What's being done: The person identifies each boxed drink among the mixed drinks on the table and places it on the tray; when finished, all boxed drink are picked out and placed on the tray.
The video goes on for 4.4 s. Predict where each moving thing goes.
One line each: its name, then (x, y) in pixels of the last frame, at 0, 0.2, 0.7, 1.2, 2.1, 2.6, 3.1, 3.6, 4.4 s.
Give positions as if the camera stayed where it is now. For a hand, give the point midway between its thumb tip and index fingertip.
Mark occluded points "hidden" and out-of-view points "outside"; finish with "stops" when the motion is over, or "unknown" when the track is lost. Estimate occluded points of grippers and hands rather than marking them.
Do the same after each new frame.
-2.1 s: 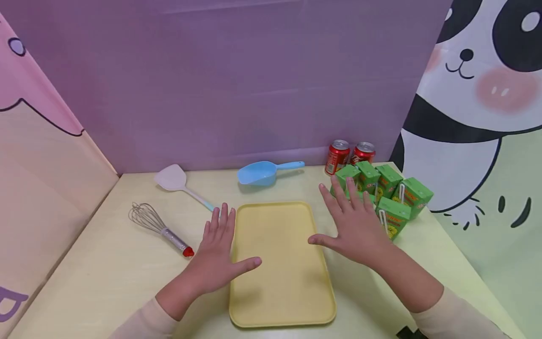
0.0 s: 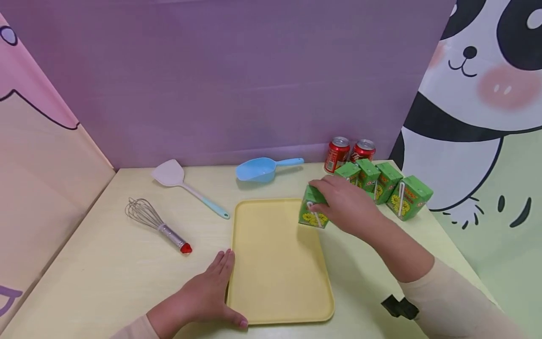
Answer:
green drink carton with straw: (314, 207) (288, 205) (257, 206) (251, 203) stops
green drink carton with picture front: (354, 209) (354, 209) (354, 209) (354, 209) (354, 209) (354, 211) (353, 209) (329, 196) (294, 202)
right hand: (319, 197) (293, 195) (261, 196) (255, 193) (311, 180) (351, 194) (355, 196) (333, 187) (298, 192)

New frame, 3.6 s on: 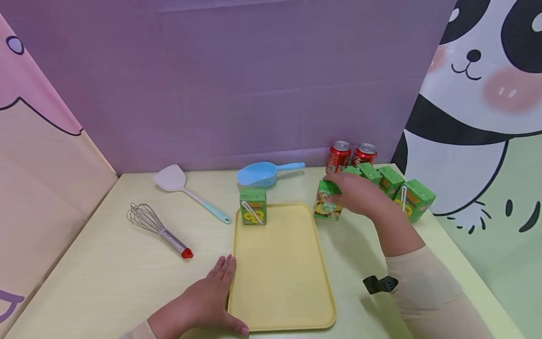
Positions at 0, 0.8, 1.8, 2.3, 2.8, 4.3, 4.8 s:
green drink carton with picture front: (329, 201) (293, 207) stops
green drink carton with straw: (351, 173) (351, 173) (341, 191) (342, 189) (339, 191) (276, 230) (257, 238)
right hand: (334, 191) (299, 196) (338, 176) (350, 182) (343, 185) (280, 220) (260, 229)

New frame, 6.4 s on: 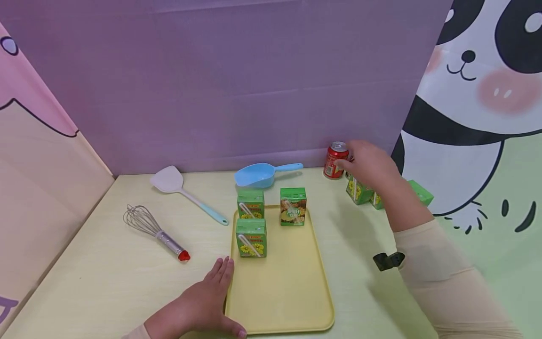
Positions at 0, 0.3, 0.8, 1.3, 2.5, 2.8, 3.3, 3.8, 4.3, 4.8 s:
green drink carton with straw: (358, 189) (360, 186) (358, 184) (354, 188) (318, 213) (303, 226) (294, 238) stops
right hand: (346, 160) (364, 169) (368, 181) (364, 182) (329, 204) (313, 215) (304, 225) (305, 218) (357, 166) (388, 167)

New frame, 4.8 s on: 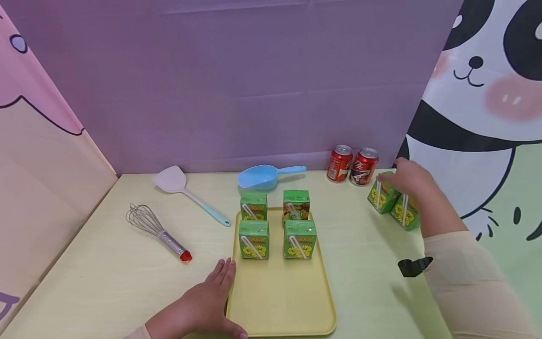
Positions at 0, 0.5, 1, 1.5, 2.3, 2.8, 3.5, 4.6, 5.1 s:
green drink carton with straw: (384, 193) (383, 192) (371, 192) (357, 210) (322, 256) (279, 280) (253, 282) stops
right hand: (393, 171) (392, 181) (378, 178) (363, 192) (328, 240) (284, 266) (257, 268) (362, 181) (430, 178)

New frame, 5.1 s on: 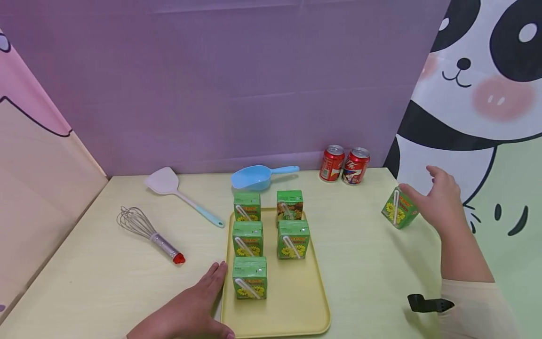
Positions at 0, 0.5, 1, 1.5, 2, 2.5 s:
green drink carton with straw: (401, 207) (404, 206) (398, 205) (377, 205) (348, 227) (318, 263)
right hand: (420, 174) (417, 195) (409, 195) (387, 195) (357, 216) (328, 252)

